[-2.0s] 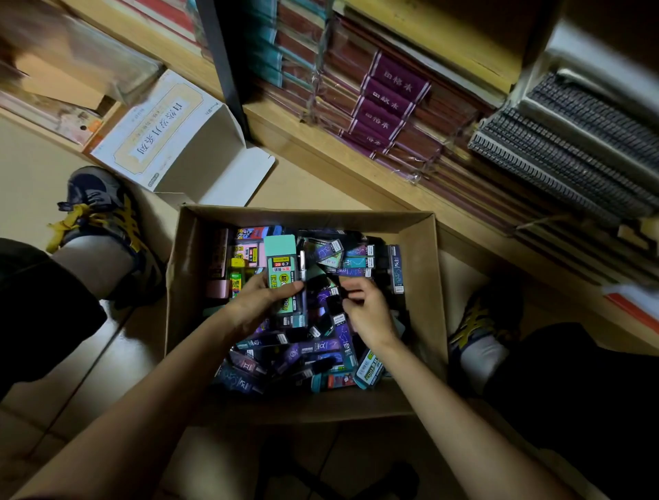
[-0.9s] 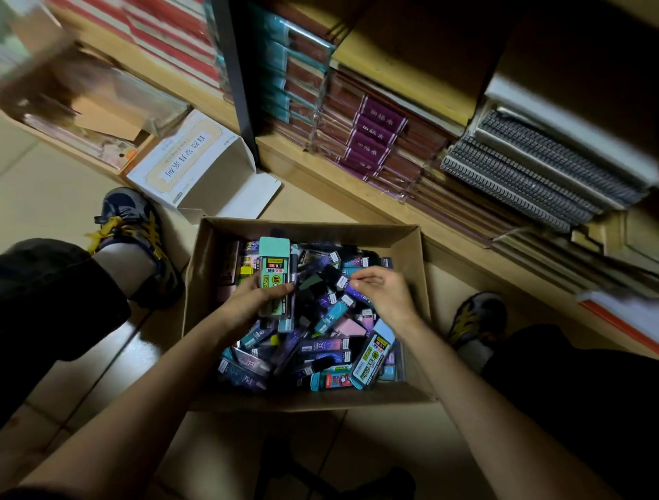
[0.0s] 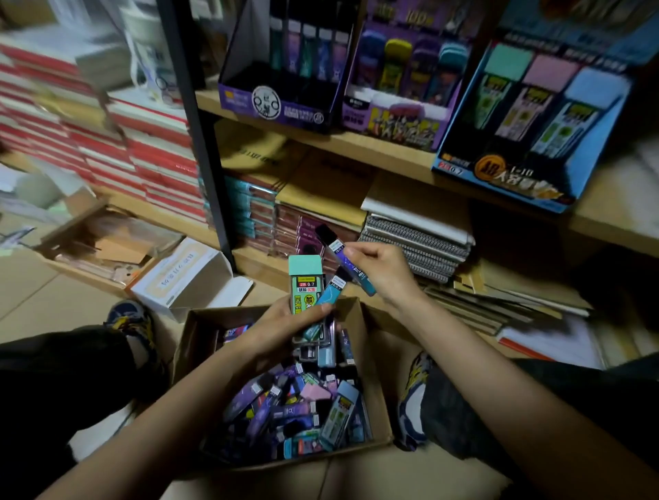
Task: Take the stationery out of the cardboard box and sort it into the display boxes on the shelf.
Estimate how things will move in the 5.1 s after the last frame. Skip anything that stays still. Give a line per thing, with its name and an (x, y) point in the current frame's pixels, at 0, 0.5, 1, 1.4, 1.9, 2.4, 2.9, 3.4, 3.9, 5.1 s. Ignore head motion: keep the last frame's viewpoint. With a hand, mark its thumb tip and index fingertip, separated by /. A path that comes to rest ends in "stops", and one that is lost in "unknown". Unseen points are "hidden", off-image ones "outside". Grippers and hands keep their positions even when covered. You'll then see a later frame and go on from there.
wide mint-capped lead case: (307, 293) (267, 145) (198, 66) (147, 66) (146, 71) (159, 57) (173, 80) stops
purple-teal lead tube: (345, 259) (399, 122) outside (255, 2) (253, 19) (247, 9) outside hidden hidden hidden
teal lead tube: (325, 303) (297, 147) (228, 76) (183, 75) (182, 76) (195, 65) (247, 9) (255, 12) (254, 32) (255, 32)
violet-blue lead tube: hidden (292, 210) (244, 136) (201, 136) (200, 139) (213, 127) (218, 120) (210, 124) (207, 121) (268, 16)
left hand: (330, 308)/(332, 300) (301, 158)/(298, 164) (228, 86)/(232, 86) (182, 86)/(190, 85) (182, 88)/(190, 89) (195, 73)/(204, 81) (202, 81)/(219, 100) (195, 90)/(206, 100) (194, 86)/(204, 96) (194, 85)/(204, 91)
right hand: (346, 250)/(341, 244) (405, 108)/(411, 88) outside outside outside outside outside outside (251, 12)/(271, 32) outside

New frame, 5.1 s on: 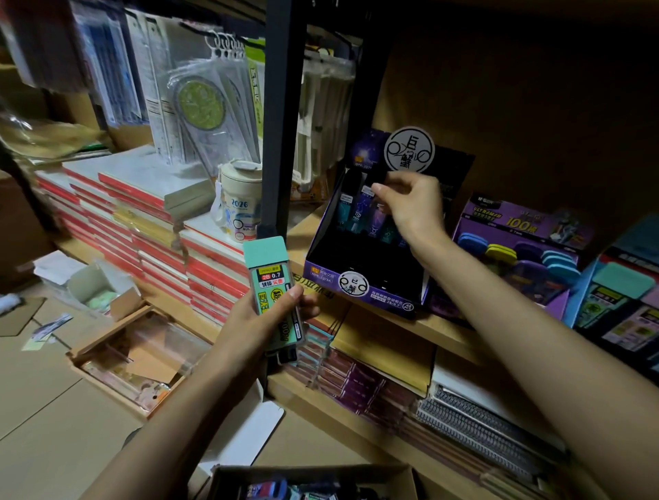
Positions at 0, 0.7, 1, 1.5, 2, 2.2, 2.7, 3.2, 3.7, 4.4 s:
wide mint-capped lead case: (273, 291) (277, 293) (281, 293) (312, 306) (457, 313) (589, 305) (621, 300) (608, 303) stops
purple lead tube: hidden hidden hidden hidden (391, 280) (435, 299) (468, 329) (473, 328) (445, 315) (391, 204)
black and red lead tube: hidden hidden hidden hidden (378, 357) (422, 364) (455, 388) (460, 388) (428, 377) (289, 292)
left hand: (295, 290)/(297, 280) (299, 293)/(299, 280) (303, 293)/(302, 282) (336, 315)/(331, 301) (394, 285)/(409, 313) (439, 294)/(455, 318) (477, 330)/(482, 347) (479, 333)/(485, 347) (451, 325)/(451, 333) (292, 265)/(311, 283)
right hand: (374, 185)/(378, 175) (365, 191)/(365, 181) (362, 197)/(366, 206) (319, 276)/(322, 275) (477, 285)/(480, 280) (613, 280)/(636, 275) (634, 286)/(639, 271) (618, 294)/(634, 323) (467, 300)/(458, 297) (403, 186)/(404, 183)

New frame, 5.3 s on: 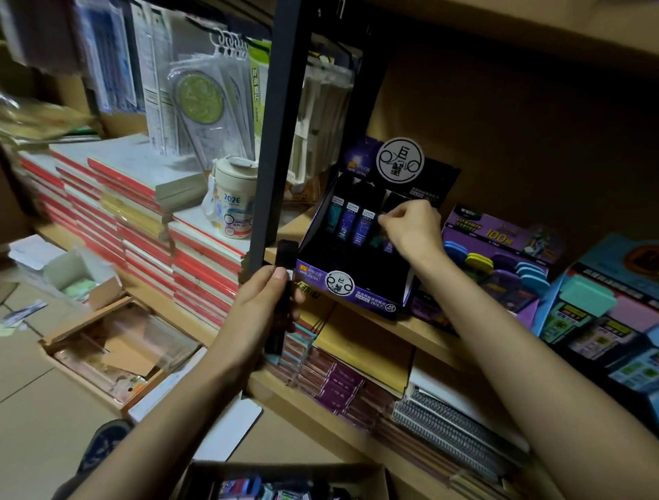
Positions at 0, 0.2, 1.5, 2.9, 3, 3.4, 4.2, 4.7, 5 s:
black and red lead tube: (281, 297) (311, 301) (378, 229) hidden hidden hidden hidden hidden hidden
left hand: (284, 264)/(302, 283) (317, 279)/(337, 286) (326, 294)/(331, 260) outside outside outside outside outside outside
right hand: (383, 213)/(381, 224) (342, 244)/(335, 255) (386, 209)/(393, 222) outside outside outside outside outside outside

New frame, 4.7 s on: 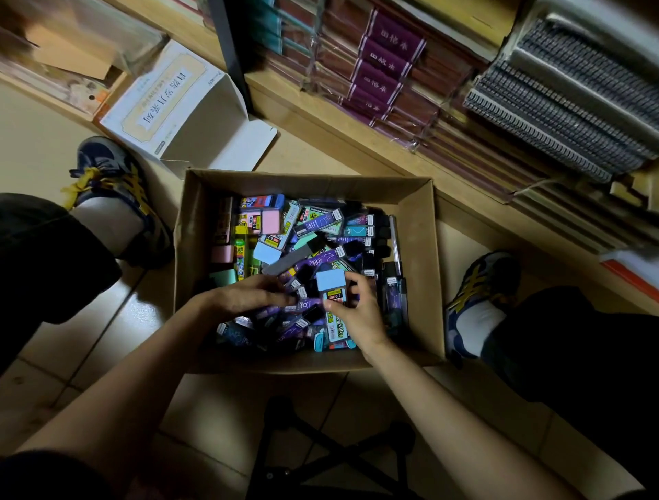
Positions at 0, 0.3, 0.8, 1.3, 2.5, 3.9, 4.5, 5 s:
wide blue-capped lead case: (334, 304) (325, 300) (345, 285) (358, 239) hidden hidden hidden hidden
pink-purple lead tube: (297, 306) (299, 302) (287, 272) (326, 224) hidden hidden hidden hidden
dark violet lead tube: hidden hidden (266, 272) (306, 237) hidden hidden hidden hidden
left hand: (299, 301)/(294, 295) (303, 313)/(300, 275) (286, 282)/(275, 262) (331, 242)/(335, 232) unknown
right hand: (324, 301)/(339, 274) (314, 297)/(330, 271) (338, 279)/(343, 272) (362, 229)/(357, 217) unknown

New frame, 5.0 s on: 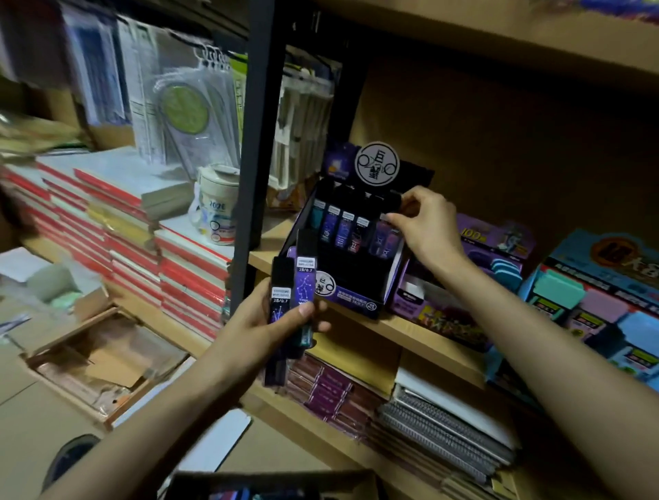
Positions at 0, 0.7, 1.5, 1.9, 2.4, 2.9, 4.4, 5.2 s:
purple-teal lead tube: (305, 287) (305, 291) (333, 288) (397, 216) (391, 237) (390, 242) stops
purple-capped cartoon lead case: hidden hidden (311, 343) (316, 292) (310, 290) (312, 288) (501, 259) (487, 269)
dark violet lead tube: (279, 311) (281, 317) (299, 325) (293, 319) (290, 318) (292, 317) (356, 322) (350, 321)
left hand: (307, 309)/(309, 281) (308, 314)/(308, 287) (320, 310)/(329, 293) (313, 300)/(325, 289) (310, 298)/(321, 292) (312, 299)/(321, 289) (384, 309)/(389, 310) (363, 299)/(376, 299)
right hand: (384, 212)/(393, 202) (386, 214)/(388, 202) (341, 262)/(345, 252) (406, 196)/(416, 178) (391, 222)/(397, 208) (403, 216)/(403, 204) (529, 240)/(528, 227) (443, 261)/(437, 252)

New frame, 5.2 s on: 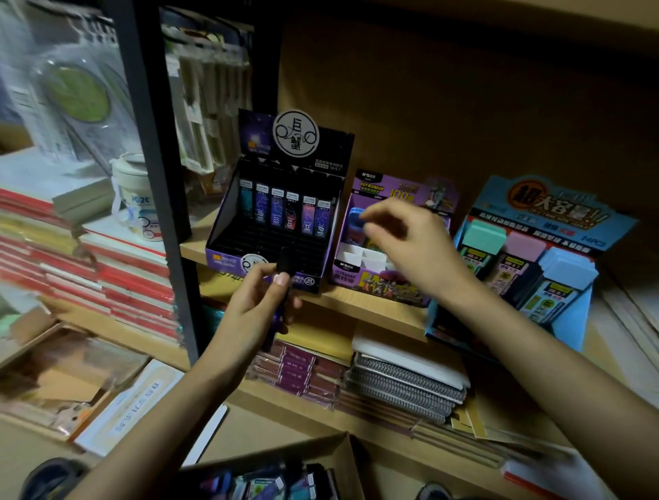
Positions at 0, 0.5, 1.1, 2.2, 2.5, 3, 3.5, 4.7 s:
dark violet lead tube: (278, 301) (256, 230) (240, 196) (242, 208) hidden hidden hidden hidden
pink-lilac lead tube: hidden hidden hidden outside outside outside outside (295, 495)
left hand: (285, 277)/(298, 275) (244, 258)/(222, 225) (234, 260)/(215, 225) outside outside outside outside outside
right hand: (364, 227)/(358, 218) (278, 194)/(281, 184) (241, 170)/(241, 159) outside/(298, 496) outside outside outside outside/(290, 490)

